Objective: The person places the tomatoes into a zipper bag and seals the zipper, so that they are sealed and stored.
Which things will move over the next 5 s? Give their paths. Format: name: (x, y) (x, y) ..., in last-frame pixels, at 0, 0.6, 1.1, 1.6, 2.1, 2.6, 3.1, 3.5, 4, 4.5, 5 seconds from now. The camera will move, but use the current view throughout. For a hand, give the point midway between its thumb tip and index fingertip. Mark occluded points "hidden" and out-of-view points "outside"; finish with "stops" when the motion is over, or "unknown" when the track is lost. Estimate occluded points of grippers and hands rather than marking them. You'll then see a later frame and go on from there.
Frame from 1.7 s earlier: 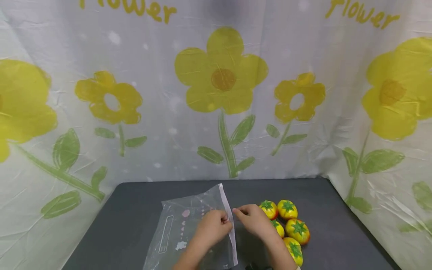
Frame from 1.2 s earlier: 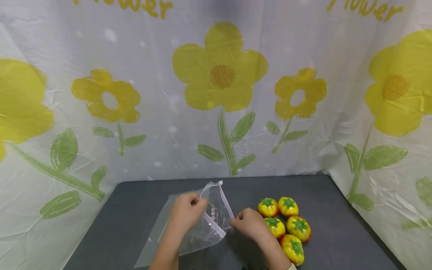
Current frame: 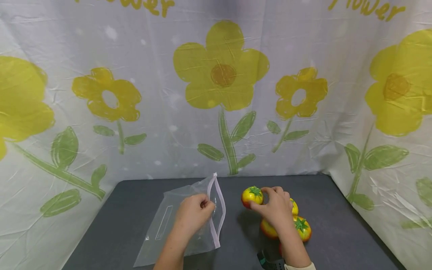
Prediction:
red and yellow tomato: (252, 197) (219, 213) (212, 215) (212, 215) (212, 215) (212, 215) (212, 215) (212, 215) (212, 215) hidden hidden
red and yellow tomato: (293, 207) (293, 207) (285, 204) (284, 204) (247, 195) hidden hidden hidden hidden hidden hidden
red and yellow tomato: (269, 228) (269, 228) (269, 228) (269, 228) (269, 228) (269, 228) (270, 227) (266, 218) (234, 209) (214, 221) (214, 221)
right hand: (251, 197) (220, 206) (271, 195) (283, 202) (247, 195) (221, 208) (262, 218) (261, 214) (228, 206) (221, 211) (271, 200)

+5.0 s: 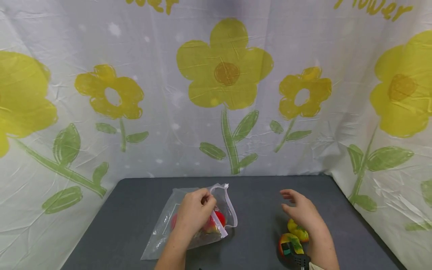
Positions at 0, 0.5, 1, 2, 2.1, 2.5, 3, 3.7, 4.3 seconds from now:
red and yellow tomato: (298, 229) (295, 219) (244, 208) (217, 219) (217, 219) (217, 219) (217, 219) hidden hidden
red and yellow tomato: (290, 247) (290, 247) (290, 247) (290, 247) (286, 247) (281, 246) (262, 237) (221, 212) hidden
right hand: (273, 200) (289, 213) (242, 204) unknown

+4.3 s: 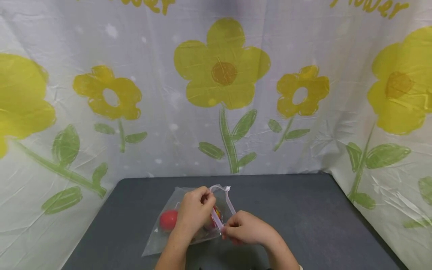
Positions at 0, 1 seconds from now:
left hand: (207, 198) (208, 172)

